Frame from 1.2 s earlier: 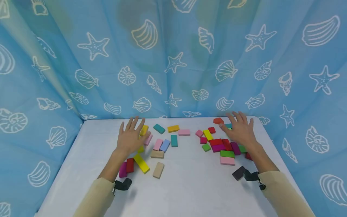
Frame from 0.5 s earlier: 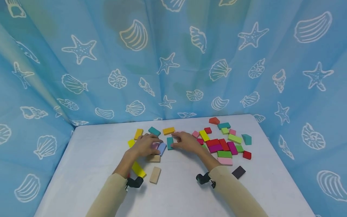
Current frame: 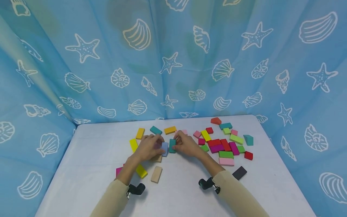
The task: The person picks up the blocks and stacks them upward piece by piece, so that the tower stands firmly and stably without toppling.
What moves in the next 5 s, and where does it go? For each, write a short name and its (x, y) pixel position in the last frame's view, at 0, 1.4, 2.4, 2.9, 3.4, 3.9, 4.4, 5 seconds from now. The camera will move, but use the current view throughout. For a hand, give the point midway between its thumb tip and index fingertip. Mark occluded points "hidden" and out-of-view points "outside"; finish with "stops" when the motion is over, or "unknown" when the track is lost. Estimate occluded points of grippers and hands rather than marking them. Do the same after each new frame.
light blue block: (165, 149) (184, 167) stops
teal block: (172, 146) (191, 168) stops
plain wooden block: (157, 159) (157, 159) (157, 159) (157, 158) (156, 158) (156, 158) (156, 159) (169, 161)
green block: (226, 154) (226, 154) (226, 154) (226, 154) (225, 154) (225, 154) (226, 155) (207, 158)
left hand: (168, 144) (188, 160) (188, 160) (174, 156) (159, 156) (158, 156) (159, 158) (173, 156)
right hand: (176, 142) (192, 161) (192, 161) (210, 155) (226, 156) (227, 153) (226, 155) (208, 155)

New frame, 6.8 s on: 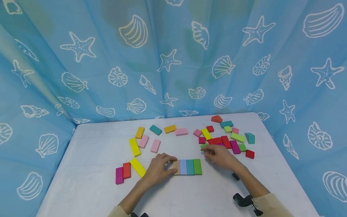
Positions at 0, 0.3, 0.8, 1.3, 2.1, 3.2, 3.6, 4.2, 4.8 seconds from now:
red block: (215, 141) (215, 141) (216, 143) (187, 152) (180, 157) stops
magenta block: (218, 149) (218, 149) (218, 149) (218, 149) (218, 149) (216, 152) (217, 152) (213, 152) (192, 156)
right hand: (205, 152) (217, 139) (217, 142) (189, 148) (183, 153) (213, 148) (220, 152) (215, 150) (195, 150)

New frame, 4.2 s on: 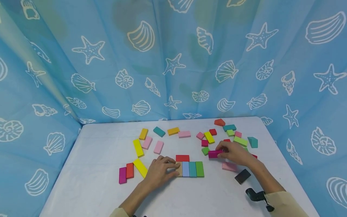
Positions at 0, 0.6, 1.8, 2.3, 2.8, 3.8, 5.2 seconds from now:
magenta block: (215, 154) (195, 158) stops
pink block: (229, 166) hidden hidden hidden (227, 166) (191, 177) (183, 180)
right hand: (217, 152) (198, 152) (196, 155) (196, 155) (222, 161) (190, 177) (188, 177)

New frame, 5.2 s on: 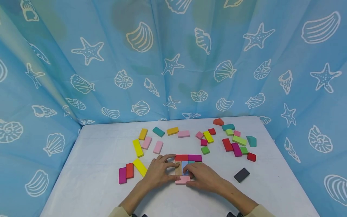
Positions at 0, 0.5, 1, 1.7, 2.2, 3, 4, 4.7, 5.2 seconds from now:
red block: (228, 145) (226, 145) (224, 144) (199, 181) stops
right hand: (188, 176) (216, 146) (226, 146) (202, 179) (202, 177) (199, 167) (199, 167) (220, 146) (234, 145)

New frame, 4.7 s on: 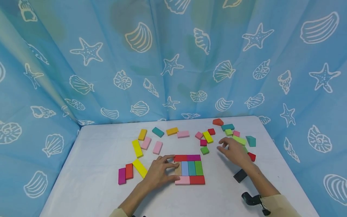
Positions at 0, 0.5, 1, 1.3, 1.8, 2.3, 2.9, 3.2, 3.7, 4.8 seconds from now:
magenta block: (236, 150) (235, 149) (212, 151) (189, 165) (182, 168) stops
right hand: (219, 146) (234, 145) (211, 146) (191, 158) (184, 160) (185, 160) (184, 159) (185, 158) (221, 139) (234, 140)

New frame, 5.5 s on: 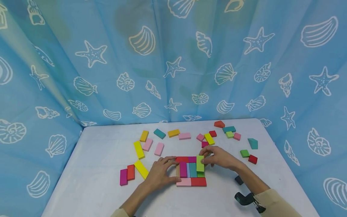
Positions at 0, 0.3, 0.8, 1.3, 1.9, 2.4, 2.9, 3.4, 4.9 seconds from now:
long yellow block: (139, 150) (139, 150) (139, 150) (139, 150) (139, 150) (139, 150) (139, 150) (139, 150) (187, 160)
left hand: (183, 168) (183, 168) (183, 168) (183, 168) (183, 168) (183, 168) (182, 167) (147, 149) (181, 157)
right hand: (202, 157) (200, 161) (200, 162) (200, 162) (199, 162) (202, 166) stops

